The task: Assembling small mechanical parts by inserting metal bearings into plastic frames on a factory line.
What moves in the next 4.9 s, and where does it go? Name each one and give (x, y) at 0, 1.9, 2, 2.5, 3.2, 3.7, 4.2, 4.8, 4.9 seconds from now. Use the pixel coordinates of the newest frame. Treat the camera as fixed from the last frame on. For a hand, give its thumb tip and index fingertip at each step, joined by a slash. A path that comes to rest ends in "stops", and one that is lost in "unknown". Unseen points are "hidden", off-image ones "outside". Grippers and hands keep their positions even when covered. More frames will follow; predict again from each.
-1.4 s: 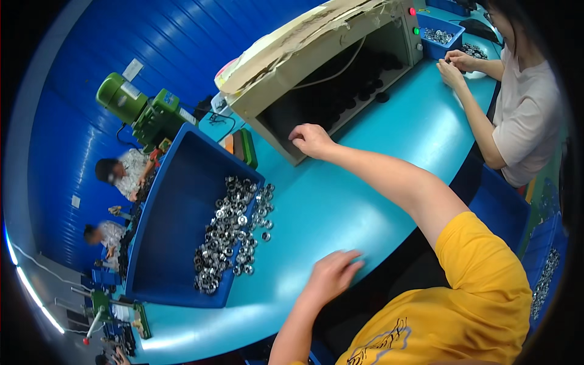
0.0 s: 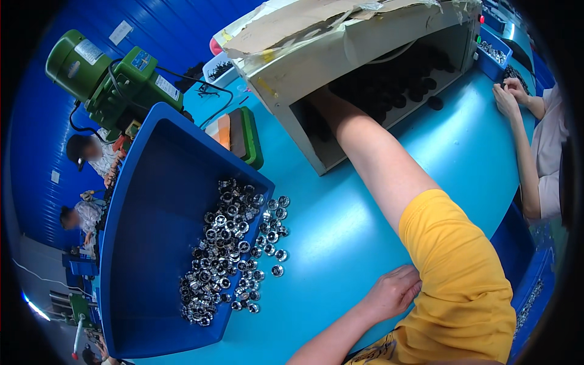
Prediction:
black rubber tire: hidden (355, 176) (355, 176) (344, 187) (299, 252) (300, 249) (299, 248) (253, 264) (257, 262)
left hand: (419, 284)/(421, 278) (419, 278)/(422, 272) (419, 277)/(422, 271) (361, 250)/(362, 241) (296, 268)/(300, 263) (306, 267)/(305, 264) (301, 267)/(303, 264) (238, 281)/(254, 271) (240, 279)/(257, 269)
right hand: (286, 68)/(284, 54) (358, 135)/(353, 125) (357, 138)/(353, 128) (350, 205)/(351, 194) (312, 276)/(311, 267) (311, 267)/(310, 264) (308, 265)/(311, 261) (284, 252)/(280, 242) (286, 251)/(281, 241)

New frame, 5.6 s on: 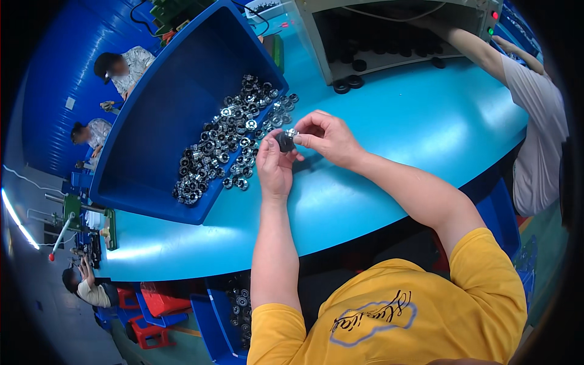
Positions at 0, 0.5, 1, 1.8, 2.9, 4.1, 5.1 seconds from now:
black rubber tire: (284, 141) (284, 141) (287, 142) (287, 146) (292, 148) (297, 144) (226, 290)
chrome wheel hub: (292, 134) (292, 140) (293, 142) (290, 147) (293, 148) (300, 144) (228, 290)
left hand: (269, 139)/(280, 132) (275, 141)/(284, 131) (295, 142)/(292, 129) (291, 143)/(289, 134) (309, 151)/(292, 132) (305, 152)/(296, 134) (233, 297)/(217, 286)
right hand: (296, 139)/(296, 135) (297, 149)/(298, 139) (299, 153)/(296, 137) (296, 151)/(293, 140) (297, 144)/(298, 144) (299, 133)/(299, 138) (348, 98)/(344, 86)

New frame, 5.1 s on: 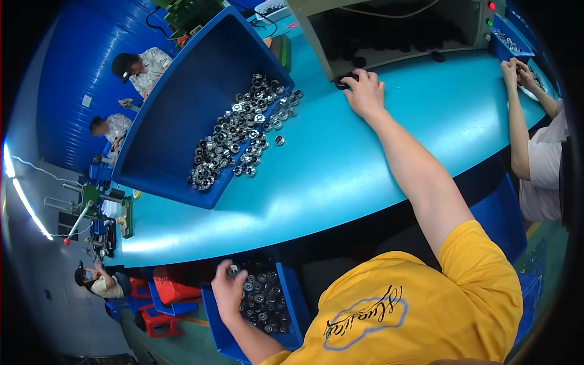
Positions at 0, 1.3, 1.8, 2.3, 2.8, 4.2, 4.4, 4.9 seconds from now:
black rubber tire: (343, 83) (297, 125) (295, 125) (295, 132) (249, 129) (294, 129) (285, 132) (293, 131)
chrome wheel hub: hidden hidden hidden hidden (282, 138) (297, 133) (287, 134) (294, 133)
left hand: (238, 276)/(224, 264) (297, 132)/(299, 132) (290, 130)/(299, 126) (288, 131)/(290, 125) (256, 129)/(258, 131) (297, 129)/(298, 122) (287, 130)/(289, 123) (295, 130)/(297, 123)
right hand: (351, 93)/(347, 82) (302, 133)/(304, 132) (300, 138)/(303, 132) (305, 133)/(302, 128) (285, 146)/(280, 137) (304, 135)/(304, 124) (304, 133)/(302, 123) (301, 132)/(299, 127)

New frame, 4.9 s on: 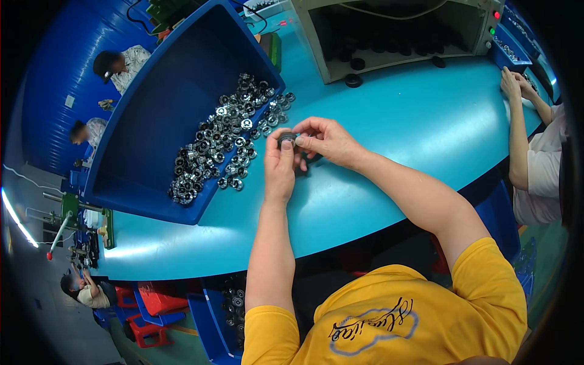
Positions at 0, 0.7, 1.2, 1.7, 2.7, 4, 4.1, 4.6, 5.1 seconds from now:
black rubber tire: (287, 141) (286, 148) (301, 144) (301, 140) (301, 141) (292, 143) (294, 139) (277, 144) hidden
chrome wheel hub: (287, 142) (285, 148) (302, 143) (303, 140) (305, 143) (292, 144) (294, 140) (277, 144) hidden
left hand: (289, 139)/(291, 131) (284, 141)/(291, 133) (307, 151)/(297, 127) (308, 148)/(299, 129) (301, 145)/(297, 129) (277, 137)/(297, 139) (282, 138)/(294, 133) (282, 147)/(277, 132) (221, 312)/(211, 305)
right hand: (296, 142)/(293, 135) (295, 147)/(295, 140) (299, 141)/(300, 136) (303, 131)/(301, 132) (302, 136)/(300, 133) (301, 147)/(298, 139) (302, 144)/(300, 138) (329, 106)/(329, 92) (340, 91)/(338, 78)

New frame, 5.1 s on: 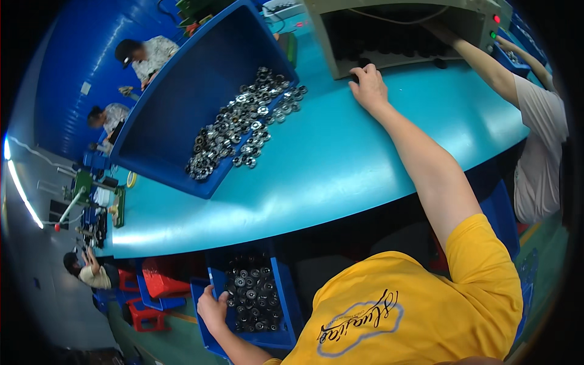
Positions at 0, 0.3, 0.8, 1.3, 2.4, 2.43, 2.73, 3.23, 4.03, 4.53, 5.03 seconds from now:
black rubber tire: (357, 77) (357, 77) (332, 90) (303, 106) (294, 123) (293, 124) (295, 125) (295, 126) (286, 128) (294, 128) (291, 127)
chrome wheel hub: hidden (295, 108) (329, 119) hidden hidden hidden hidden hidden (331, 117) (298, 131) (297, 129)
left hand: (222, 286)/(213, 278) (251, 215)/(247, 206) (315, 137)/(314, 133) (302, 129)/(301, 120) (295, 133)/(298, 129) (294, 133)/(297, 129) (294, 135)/(296, 132) (297, 133)/(299, 129) (280, 129)/(288, 131) (291, 132)/(297, 132) (289, 130)/(296, 130)
right hand: (347, 88)/(346, 76) (296, 114)/(294, 100) (340, 99)/(339, 87) (309, 113)/(314, 114) (299, 132)/(303, 130) (299, 133)/(303, 131) (299, 138)/(303, 133) (302, 134)/(304, 134) (335, 124)/(330, 115) (305, 137)/(307, 128) (301, 137)/(298, 124)

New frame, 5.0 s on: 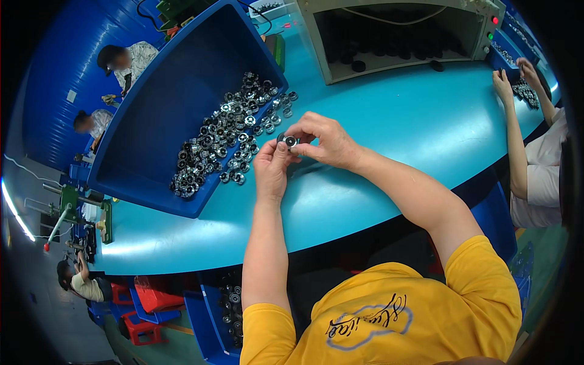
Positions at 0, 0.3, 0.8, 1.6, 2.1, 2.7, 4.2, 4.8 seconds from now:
black rubber tire: (284, 141) (285, 140) (283, 142) (285, 147) (291, 140) (294, 144) (297, 143) (289, 147)
left hand: (280, 142)/(287, 141) (279, 142)/(290, 139) (287, 144)/(284, 134) (285, 143)/(284, 132) (297, 149)/(287, 128) (302, 150)/(290, 130) (302, 150)/(290, 136) (294, 148)/(290, 135)

